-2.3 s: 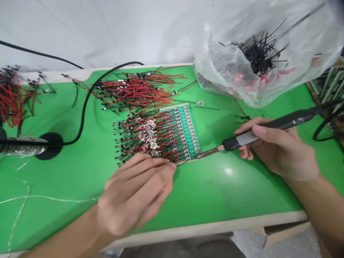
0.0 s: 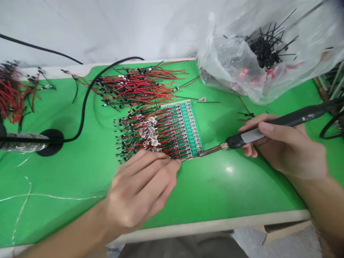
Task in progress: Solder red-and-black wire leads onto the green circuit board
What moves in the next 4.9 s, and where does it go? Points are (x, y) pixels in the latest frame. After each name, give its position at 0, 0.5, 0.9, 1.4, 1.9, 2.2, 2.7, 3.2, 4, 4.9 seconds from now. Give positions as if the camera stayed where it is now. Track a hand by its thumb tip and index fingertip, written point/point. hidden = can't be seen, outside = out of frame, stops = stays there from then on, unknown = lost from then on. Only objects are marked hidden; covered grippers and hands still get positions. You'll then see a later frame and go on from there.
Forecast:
right hand: (254, 127)/(244, 131) (251, 126)/(242, 130) (254, 125)/(243, 130) (259, 133)/(246, 129) (252, 126)/(241, 129) (250, 127)/(240, 128) (248, 128)/(240, 128) (250, 128)/(241, 129) stops

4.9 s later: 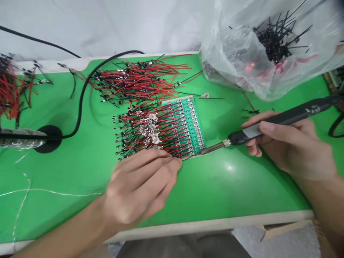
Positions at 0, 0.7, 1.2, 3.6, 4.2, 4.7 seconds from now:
black soldering iron: (271, 123) (272, 127) (277, 128) (275, 124) (276, 125) (287, 122)
left hand: (174, 171)/(179, 167) (174, 170)/(180, 169) (174, 171)/(180, 169) (170, 168)/(180, 163) (173, 167)/(179, 163) (173, 166)/(185, 160)
right hand: (258, 125)/(246, 125) (256, 130)/(247, 129) (266, 132)/(253, 129) (262, 127)/(249, 126) (265, 127)/(251, 127) (271, 124)/(260, 122)

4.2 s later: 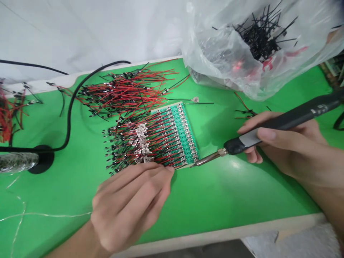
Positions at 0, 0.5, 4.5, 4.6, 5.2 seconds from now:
black soldering iron: (269, 129) (280, 126) hidden hidden outside
green circuit board with wire leads: (175, 137) (175, 137) (175, 137) (182, 152) (179, 154)
left hand: (166, 180)/(170, 177) (167, 178)/(176, 173) (166, 192)/(184, 193) (166, 196)/(186, 197) (162, 174)/(168, 150)
right hand: (257, 132)/(243, 131) (264, 128)/(252, 126) unknown

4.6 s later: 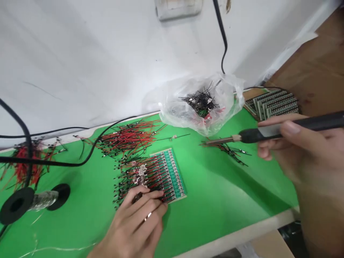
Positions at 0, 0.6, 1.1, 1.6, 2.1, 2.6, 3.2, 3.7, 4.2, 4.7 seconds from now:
black soldering iron: (282, 130) (228, 123) (231, 122) (234, 128) (224, 143) (218, 152) (215, 150) (214, 149) (211, 149) (210, 149)
green circuit board with wire leads: (169, 176) (168, 179) (166, 186) stops
left hand: (158, 212)/(172, 210) (156, 196)/(159, 176) (149, 195)/(156, 182) (121, 165)/(124, 158) (144, 150)/(143, 146) (122, 170)/(127, 162) (139, 165)/(143, 166) (131, 161)/(140, 164) (150, 170)/(156, 164) (149, 172)/(157, 165)
right hand: (275, 125)/(264, 123) (221, 122)/(217, 124) (225, 120)/(218, 120) (230, 126)/(226, 125) (214, 145)/(209, 146) (210, 152)/(204, 151) (209, 150)/(204, 150) (210, 150)/(203, 147) (207, 150)/(201, 148) (206, 149)/(200, 147)

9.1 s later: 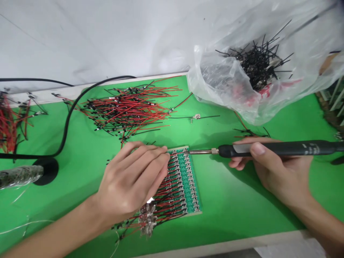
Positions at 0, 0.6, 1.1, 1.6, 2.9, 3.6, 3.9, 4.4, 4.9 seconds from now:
black soldering iron: (258, 149) (258, 150) (258, 150) (257, 151) (267, 154) stops
red-and-black wire lead: hidden hidden hidden hidden (158, 129) (147, 151) (148, 148) (154, 145) (160, 140)
left hand: (164, 164)/(171, 159) (164, 165)/(171, 159) (165, 165)/(172, 159) (165, 166)/(173, 160) (158, 132)/(159, 128) (143, 119)/(141, 117) (157, 126)/(151, 124) (159, 137)/(158, 130) (163, 140)/(165, 136)
right hand: (249, 147)/(236, 147) (249, 147)/(237, 146) (249, 147)/(238, 146) (248, 149)/(238, 146) (255, 151)/(246, 150) (257, 150)/(247, 150) stops

